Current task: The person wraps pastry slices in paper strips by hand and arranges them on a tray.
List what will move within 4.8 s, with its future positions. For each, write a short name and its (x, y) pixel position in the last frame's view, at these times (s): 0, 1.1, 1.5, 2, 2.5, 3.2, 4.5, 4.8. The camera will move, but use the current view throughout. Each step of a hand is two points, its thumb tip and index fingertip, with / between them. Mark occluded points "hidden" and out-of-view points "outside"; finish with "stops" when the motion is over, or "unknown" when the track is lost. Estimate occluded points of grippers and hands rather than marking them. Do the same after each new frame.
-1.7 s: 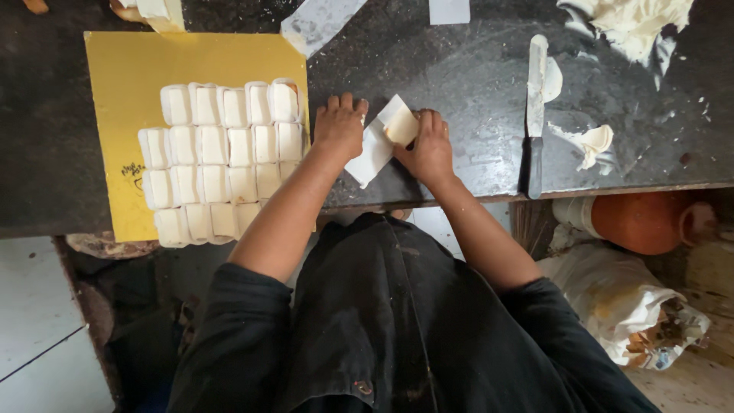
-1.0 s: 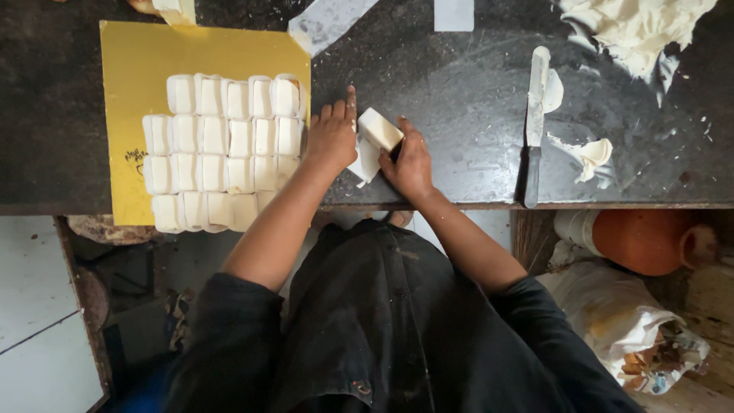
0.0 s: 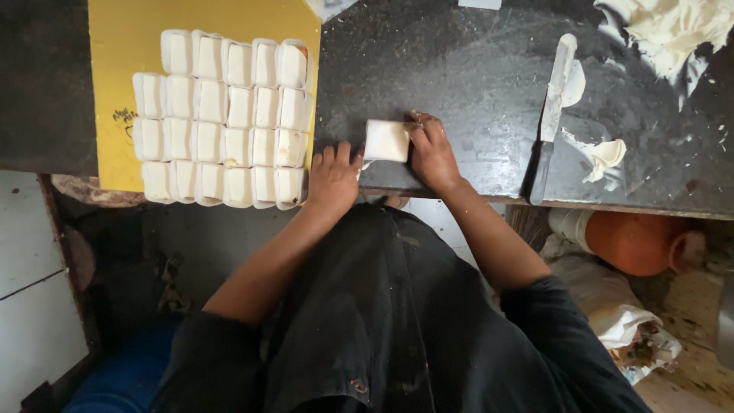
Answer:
paper-wrapped pastry slice: (388, 140) (378, 127) (377, 127) (373, 125) (381, 123) (374, 137) (118, 21) (118, 21)
left hand: (354, 169)/(361, 154) (365, 168)/(365, 150) (368, 168)/(364, 152) (371, 170)/(366, 149) (372, 173)/(367, 147) (362, 165)/(321, 126) (231, 12)/outside (372, 33)/outside
right hand: (418, 142)/(406, 124) (391, 152)/(390, 96) (392, 154)/(386, 101) (391, 152)/(378, 105) (396, 149)/(394, 88) (390, 143)/(400, 109) (311, 69)/(321, 34) (424, 94)/(451, 53)

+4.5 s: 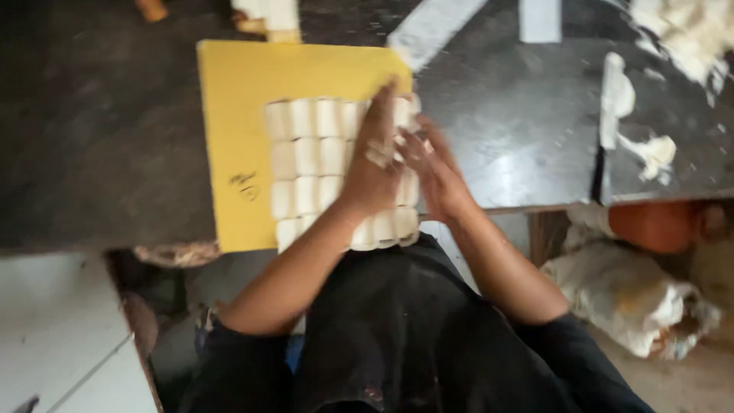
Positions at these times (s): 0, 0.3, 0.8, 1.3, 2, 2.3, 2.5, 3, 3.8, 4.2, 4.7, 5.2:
palette knife with black handle: (607, 128) (607, 128) (607, 195) (559, 189) (632, 208) (635, 215) (522, 197) (569, 220) (548, 227) (607, 236) (578, 250) (547, 189)
smudged white paper strip: (436, 25) (436, 25) (400, 1) (467, 74) (492, 120) (494, 126) (517, 116) (531, 142) (509, 123) (527, 155) (513, 156) (516, 161)
left hand: (376, 117)/(347, 76) (496, 124)/(477, 79) (348, 41)/(344, 26) (433, 90)/(438, 78) (443, 130)/(443, 129) (447, 135)/(448, 128) (467, 128)/(467, 121) (487, 145)/(487, 138) (462, 141)/(460, 131) (481, 175)/(472, 158) (459, 168)/(462, 140) (465, 178)/(460, 174)
right hand: (432, 153)/(431, 117) (511, 156)/(537, 120) (609, 230)/(641, 202) (572, 211)/(580, 194) (616, 226)/(628, 221) (610, 237)/(624, 218) (544, 231)/(550, 211) (601, 238)/(596, 222) (558, 247)/(554, 235) (613, 266)/(616, 252) (595, 269)/(584, 265) (546, 217)/(554, 199)

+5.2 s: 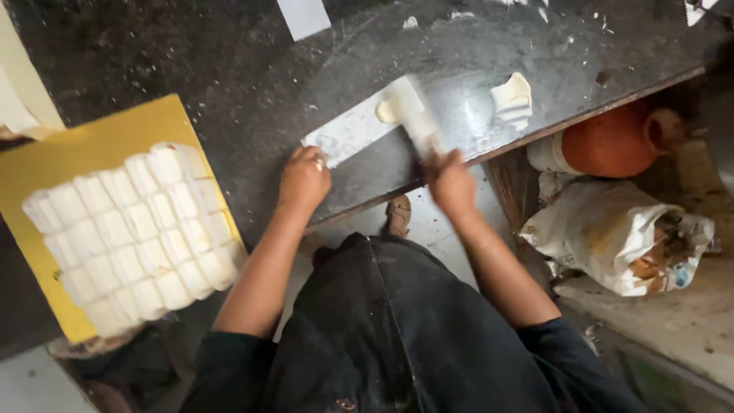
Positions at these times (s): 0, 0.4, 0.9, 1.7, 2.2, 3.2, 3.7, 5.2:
palette knife with black handle: (427, 138) (395, 143) (355, 163) (475, 79) (446, 85) stops
smudged white paper strip: (358, 125) (363, 114) (370, 105) (344, 104) (344, 104) (344, 104) (336, 116) (307, 132)
cream-topped pastry slice: hidden hidden hidden hidden hidden (401, 83) (395, 83) (328, 119)
left hand: (324, 158)/(320, 156) (326, 163)/(326, 158) (327, 163)/(327, 155) (194, 97)/(164, 82) (56, 80)/outside (323, 98)/(296, 61) (282, 127)/(263, 97) (280, 127)/(261, 96)
right hand: (433, 165)/(435, 145) (407, 167)/(407, 141) (359, 190)/(356, 161) (469, 84)/(471, 77) (393, 73)/(406, 49) (397, 97)/(434, 55) (395, 91)/(421, 53) (328, 134)/(348, 113)

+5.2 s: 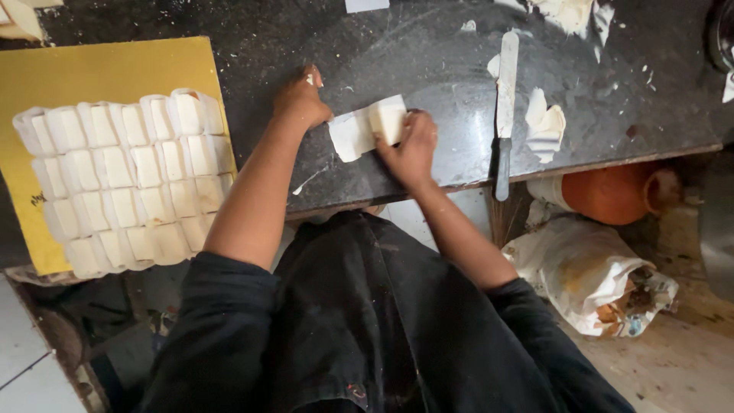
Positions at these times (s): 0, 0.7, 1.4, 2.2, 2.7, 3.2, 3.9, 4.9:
palette knife with black handle: (505, 115) (505, 115) (505, 115) (505, 115) (505, 115) (505, 115) (536, 101) (457, 184)
smudged white paper strip: (362, 130) (366, 122) (316, 139) (77, 223) (46, 274) stops
cream-topped pastry slice: (388, 120) (387, 111) (320, 138) (79, 223) (46, 274) stops
white paper strip: (367, 5) (367, 5) (367, 5) (367, 5) outside (290, 69) (300, 85) (367, 120)
left hand: (329, 115)/(315, 79) (334, 120)/(324, 84) (256, 193)/(201, 157) (98, 237)/(40, 202) (238, 200)/(180, 126) (291, 115)/(286, 107) (261, 146)/(259, 130) (328, 145)/(320, 135)
right hand: (381, 135)/(408, 118) (384, 127)/(405, 103) (309, 158)/(328, 102) (232, 150)/(229, 108) (354, 3)/outside (439, 116)/(473, 79) (507, 146)/(520, 122) (481, 204)/(486, 176)

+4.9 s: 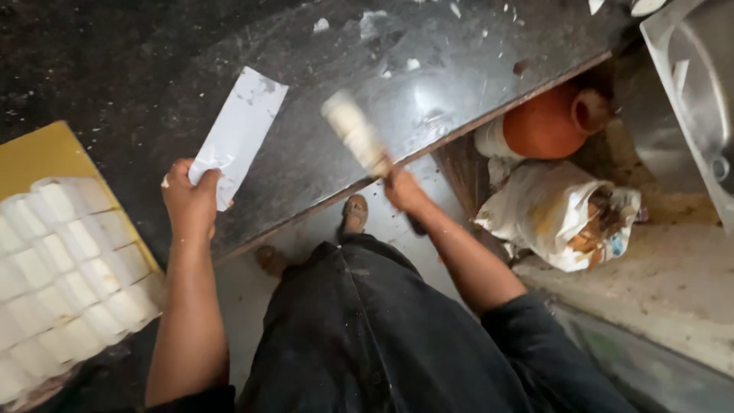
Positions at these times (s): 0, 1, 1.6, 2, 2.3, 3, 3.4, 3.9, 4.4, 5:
palette knife with black handle: (376, 163) (435, 147) (366, 126) (300, 190) (329, 159) (395, 56) (386, 59) (371, 63) stops
white paper strip: (239, 135) (284, 141) (278, 139) (289, 123) (287, 129) (257, 136) stops
cream-topped pastry slice: hidden hidden hidden hidden hidden hidden outside outside (274, 99) (220, 69)
left hand: (219, 171)/(210, 165) (257, 186)/(250, 169) (259, 191)/(255, 184) (265, 194)/(261, 181) (267, 191)/(262, 180) (3, 119)/outside outside (11, 82)/outside (289, 139)/(228, 117) (247, 168)/(220, 154)
right hand: (407, 173)/(401, 146) (446, 162)/(446, 158) (369, 144)/(370, 128) (313, 210)/(299, 189) (341, 176)/(337, 159) (379, 61)/(387, 39) (311, 17)/outside (290, 85)/(299, 19) (271, 150)/(326, 36) (235, 94)/outside

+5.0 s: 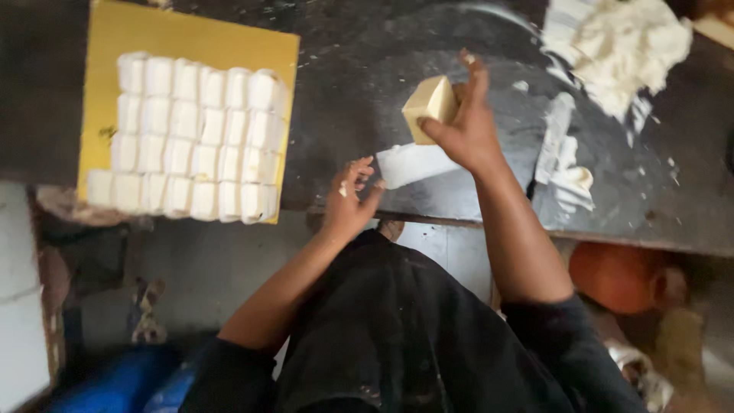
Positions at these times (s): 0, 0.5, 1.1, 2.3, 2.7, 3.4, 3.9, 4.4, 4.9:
white paper strip: (419, 163) (406, 154) (406, 155) (389, 165) (379, 168) (359, 175) (7, 172) (31, 168) (29, 150)
cream-topped pastry slice: (430, 109) (467, 138) (458, 138) (419, 153) (398, 162) (362, 175) outside (29, 168) (29, 150)
left hand: (378, 183)/(365, 161) (351, 161)/(344, 145) (350, 161)/(343, 144) (355, 167)/(343, 149) (356, 167)/(345, 149) (324, 178)/(303, 155) (98, 177)/outside (41, 127)/(82, 141) (178, 103)/(206, 108)
right hand: (429, 132)/(480, 63) (455, 145)/(501, 115) (458, 141)/(472, 141) (416, 159)/(449, 138) (391, 176)/(416, 153) (353, 200)/(379, 151) (288, 182)/(306, 126) (252, 144)/(277, 111) (289, 135)/(313, 92)

